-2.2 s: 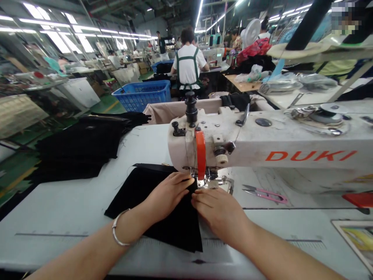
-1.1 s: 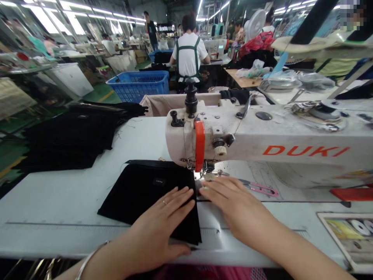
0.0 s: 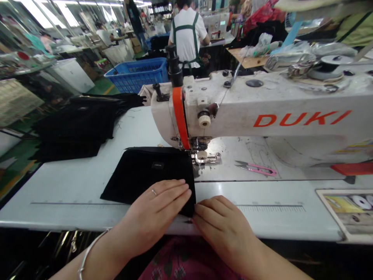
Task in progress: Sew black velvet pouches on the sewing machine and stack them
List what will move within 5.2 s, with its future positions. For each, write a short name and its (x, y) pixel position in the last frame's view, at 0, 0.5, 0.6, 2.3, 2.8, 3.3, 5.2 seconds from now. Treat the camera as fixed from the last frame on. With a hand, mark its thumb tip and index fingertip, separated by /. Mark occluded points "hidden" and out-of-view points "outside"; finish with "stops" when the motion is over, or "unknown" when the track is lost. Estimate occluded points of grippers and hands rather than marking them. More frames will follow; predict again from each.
black velvet zipper pouch: (152, 178) (155, 178) (155, 178) (153, 146) (155, 136) (154, 135) hidden
left hand: (173, 206)/(191, 195) (182, 219)/(195, 213) (181, 222)/(195, 216) unknown
right hand: (198, 222)/(192, 222) (202, 227)/(194, 227) (202, 227)/(195, 228) (195, 184)/(190, 177) (198, 177)/(191, 171) (196, 175)/(190, 172) (200, 233)/(197, 204)

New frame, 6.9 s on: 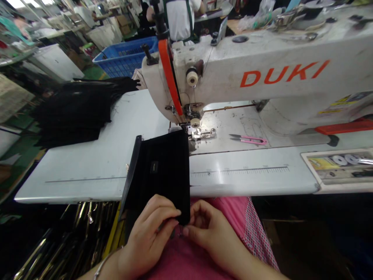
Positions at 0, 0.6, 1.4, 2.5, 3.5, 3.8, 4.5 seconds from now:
black velvet zipper pouch: (161, 176) (161, 176) (160, 176) (160, 177) (159, 158) (160, 147) (161, 127)
left hand: (171, 217)/(180, 217) (171, 217)/(180, 217) (177, 225)/(189, 221) (171, 186)/(182, 170) (181, 194)/(192, 187) (183, 190)/(189, 187) (181, 154)/(187, 155)
right hand: (185, 232)/(191, 220) (190, 224)/(185, 218) (189, 225)/(186, 230) (191, 218)/(178, 226) (189, 191)/(186, 197) (189, 176)/(184, 180) (192, 156)/(183, 153)

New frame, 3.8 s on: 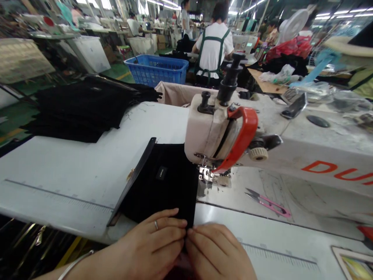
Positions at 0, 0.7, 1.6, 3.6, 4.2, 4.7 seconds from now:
black velvet zipper pouch: (166, 181) (173, 156) (172, 154) (177, 146) stops
left hand: (179, 261)/(188, 256) (187, 197)/(193, 200) (186, 190)/(193, 194) unknown
right hand: (194, 244)/(184, 242) (200, 207)/(190, 199) (202, 206)/(193, 201) (206, 196)/(198, 184) stops

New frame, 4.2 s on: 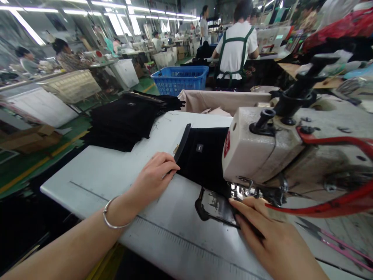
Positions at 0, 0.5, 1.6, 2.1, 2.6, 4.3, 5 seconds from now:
black velvet zipper pouch: (204, 156) (204, 156) (205, 149) (203, 148) (176, 195) (171, 196) (175, 224)
left hand: (174, 170)/(180, 170) (175, 171)/(179, 172) (222, 186)/(226, 185) (219, 183)/(226, 183) (188, 197)/(200, 187) (181, 202)/(193, 180) (214, 205)/(227, 199)
right hand: (242, 220)/(231, 202) (242, 220)/(231, 203) (241, 210)/(230, 193) (238, 210)/(229, 193) (242, 212)/(230, 199) (244, 216)/(235, 206) (239, 219)/(224, 206)

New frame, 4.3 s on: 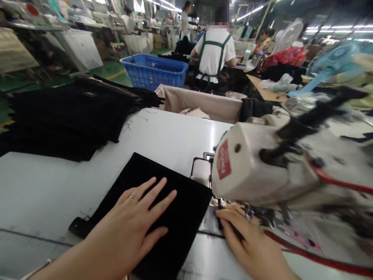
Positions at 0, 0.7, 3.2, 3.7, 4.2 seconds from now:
black velvet zipper pouch: (150, 218) (157, 253) hidden hidden outside
left hand: (163, 221)/(177, 194) (200, 218)/(212, 210) unknown
right hand: (228, 225)/(219, 215) (225, 229)/(210, 217) unknown

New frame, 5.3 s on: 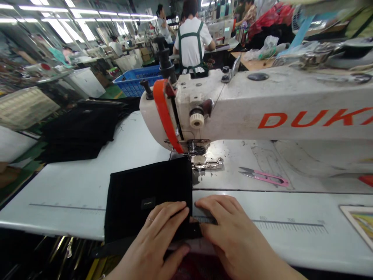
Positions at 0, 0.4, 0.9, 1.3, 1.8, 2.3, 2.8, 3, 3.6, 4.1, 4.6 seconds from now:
black velvet zipper pouch: (149, 202) (149, 202) (150, 200) (150, 201) (147, 203) (150, 194) (154, 171) (155, 166) (156, 164) (157, 156) (157, 157)
left hand: (177, 238)/(189, 212) (166, 218)/(198, 211) (171, 224)/(192, 217) (179, 226)/(193, 217) (193, 234)/(198, 217) (194, 229)/(196, 210) (189, 198)/(193, 185) (189, 190)/(193, 178) (187, 187)/(192, 176) (188, 176)/(192, 167) (187, 177)/(191, 170)
right hand: (208, 231)/(198, 233) (210, 231)/(200, 237) (211, 231)/(200, 236) (209, 231)/(202, 237) (214, 215)/(190, 206) (210, 201)/(189, 195) (207, 185)/(190, 177) (208, 182)/(192, 176) (207, 184)/(191, 173) (207, 175)/(199, 169) (216, 150)/(220, 159)

